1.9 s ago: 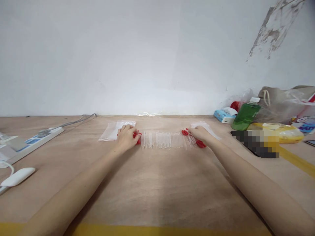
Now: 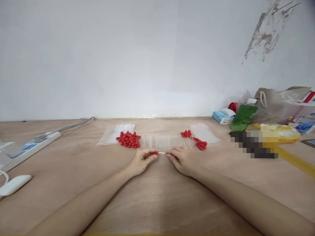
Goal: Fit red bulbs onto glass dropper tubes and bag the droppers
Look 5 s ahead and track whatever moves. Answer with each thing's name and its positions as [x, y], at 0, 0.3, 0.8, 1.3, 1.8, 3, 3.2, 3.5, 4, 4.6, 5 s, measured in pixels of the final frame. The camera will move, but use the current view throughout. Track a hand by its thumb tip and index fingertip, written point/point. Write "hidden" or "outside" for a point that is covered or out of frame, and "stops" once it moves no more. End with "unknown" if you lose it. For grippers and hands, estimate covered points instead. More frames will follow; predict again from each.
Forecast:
red rubber bulb: [155, 153] [155, 156] [155, 161] [156, 159] [185, 126] [190, 133] hidden hidden hidden hidden hidden
clear glass dropper tube: [163, 153] [163, 156] [164, 160] [162, 158] [191, 133] [192, 139] hidden hidden hidden hidden hidden
left hand: [157, 156]/[160, 152] [158, 159]/[160, 159] [160, 162]/[161, 163] [158, 160]/[162, 159] [155, 158]/[158, 154] [156, 158]/[157, 158] [155, 158]/[157, 158] [156, 158]/[158, 158] [146, 141]/[145, 142] [136, 134]/[135, 134] [135, 132]/[133, 134]
right hand: [169, 155]/[164, 154] [168, 157]/[162, 156] [169, 160]/[169, 164] [166, 159]/[164, 162] [190, 132]/[192, 136] [192, 138]/[193, 140] [189, 136]/[191, 136] [187, 143]/[187, 145] [185, 141]/[187, 145] [182, 146]/[178, 142] [182, 149]/[178, 147]

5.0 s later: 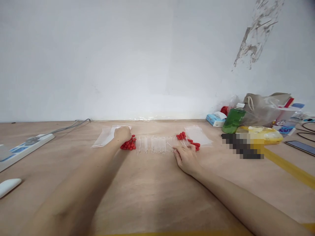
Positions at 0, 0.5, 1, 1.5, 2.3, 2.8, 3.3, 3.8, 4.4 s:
red rubber bulb: hidden hidden [147, 154] [152, 161] [153, 162] [153, 166] [150, 162] [181, 131] [184, 135]
clear glass dropper tube: hidden hidden [168, 151] [165, 154] [162, 162] [161, 165] [159, 163] [185, 138] hidden
left hand: [131, 135]/[129, 136] [132, 133]/[133, 134] [147, 149]/[143, 153] [156, 165]/[150, 155] [155, 163]/[158, 163] [157, 168]/[158, 168] [154, 165]/[157, 160] [153, 166]/[154, 164] [152, 166]/[154, 163]
right hand: [176, 151]/[173, 149] [177, 151]/[174, 150] [175, 154]/[173, 155] [171, 157]/[167, 156] [168, 163]/[165, 165] [166, 165]/[167, 170] [164, 166]/[164, 170] [186, 137]/[187, 142] [183, 140]/[188, 141]

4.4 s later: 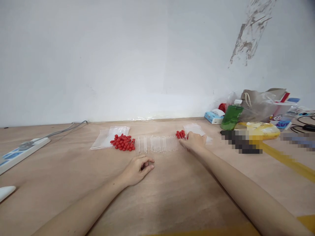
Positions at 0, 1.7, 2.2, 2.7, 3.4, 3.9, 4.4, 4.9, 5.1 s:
red rubber bulb: hidden hidden [133, 124] [152, 153] [152, 155] [154, 162] [154, 165] [153, 158] [172, 129]
clear glass dropper tube: hidden hidden hidden [169, 149] [163, 154] [163, 161] [162, 164] [162, 159] [178, 137]
right hand: [182, 139]/[188, 140] [178, 141]/[180, 142] [176, 139]/[178, 142] [172, 151]/[168, 148] [170, 156]/[166, 156] [168, 159]/[166, 162] [167, 163]/[169, 168] [169, 159]/[166, 162] [180, 141]/[179, 145]

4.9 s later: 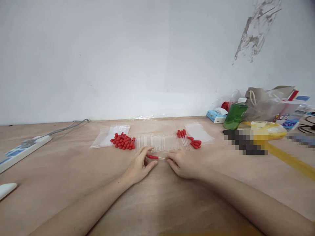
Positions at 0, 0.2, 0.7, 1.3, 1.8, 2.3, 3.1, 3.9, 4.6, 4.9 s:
red rubber bulb: [153, 157] [173, 128] [180, 131] hidden hidden hidden hidden hidden hidden hidden
clear glass dropper tube: [162, 159] [179, 136] [183, 138] hidden hidden hidden hidden hidden hidden hidden
red rubber bulb: hidden hidden hidden hidden hidden [167, 149] [165, 159] [165, 158] [165, 161] [164, 162]
left hand: [155, 161]/[156, 150] [155, 162]/[154, 151] [155, 164]/[158, 160] [156, 164]/[158, 164] [156, 164]/[158, 163] [131, 136]/[129, 137] [144, 130]/[141, 134] [151, 161]/[156, 159] [152, 165]/[158, 163] [153, 166]/[159, 164]
right hand: [169, 159]/[167, 161] [181, 141]/[180, 145] [183, 137]/[187, 142] [188, 136]/[192, 139] [191, 132]/[192, 131] [174, 151]/[164, 149] [167, 160]/[164, 160] [166, 160]/[161, 158] [165, 163]/[161, 162] [165, 165]/[161, 164]

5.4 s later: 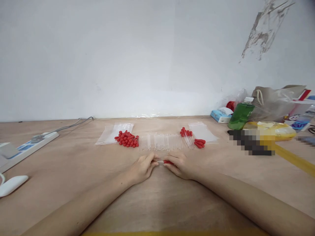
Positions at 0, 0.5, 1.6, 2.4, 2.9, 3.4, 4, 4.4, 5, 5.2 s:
clear glass dropper tube: hidden hidden hidden hidden hidden hidden [142, 164] [145, 161] [161, 152] [161, 153]
left hand: [156, 163]/[159, 161] [157, 163]/[157, 165] [159, 164]/[162, 161] [159, 164]/[161, 165] [135, 132]/[135, 133] [141, 137]/[140, 138] [146, 149]/[139, 151] [145, 161]/[141, 166] [156, 155]/[161, 152] [156, 155]/[161, 152]
right hand: [166, 164]/[164, 164] [165, 165]/[167, 166] [188, 128]/[189, 128] [200, 139]/[203, 142] [182, 144]/[178, 140] [169, 153]/[165, 151] [170, 154]/[166, 152] stops

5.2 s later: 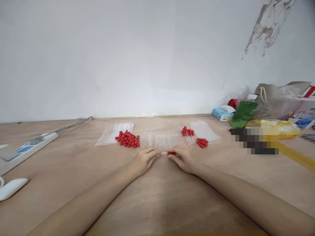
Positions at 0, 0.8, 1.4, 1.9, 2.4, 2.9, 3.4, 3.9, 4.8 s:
red rubber bulb: [171, 153] [170, 158] [189, 125] [186, 129] hidden hidden hidden hidden hidden
clear glass dropper tube: [163, 153] [163, 158] [179, 132] hidden hidden hidden hidden hidden hidden
red rubber bulb: hidden hidden hidden hidden hidden hidden hidden [148, 148] [153, 154]
left hand: [158, 155]/[163, 153] [161, 161]/[165, 158] [149, 146]/[150, 141] [143, 146]/[143, 143] [140, 143]/[136, 143] [139, 135]/[137, 140] [140, 133]/[139, 135] [146, 150]/[149, 146] [154, 156]/[157, 153]
right hand: [170, 155]/[166, 154] [167, 161]/[163, 159] [182, 125]/[179, 126] [185, 124]/[188, 127] [198, 134]/[200, 137] [201, 137]/[201, 139] [194, 136]/[194, 139] [184, 138]/[184, 139] [175, 156]/[168, 152]

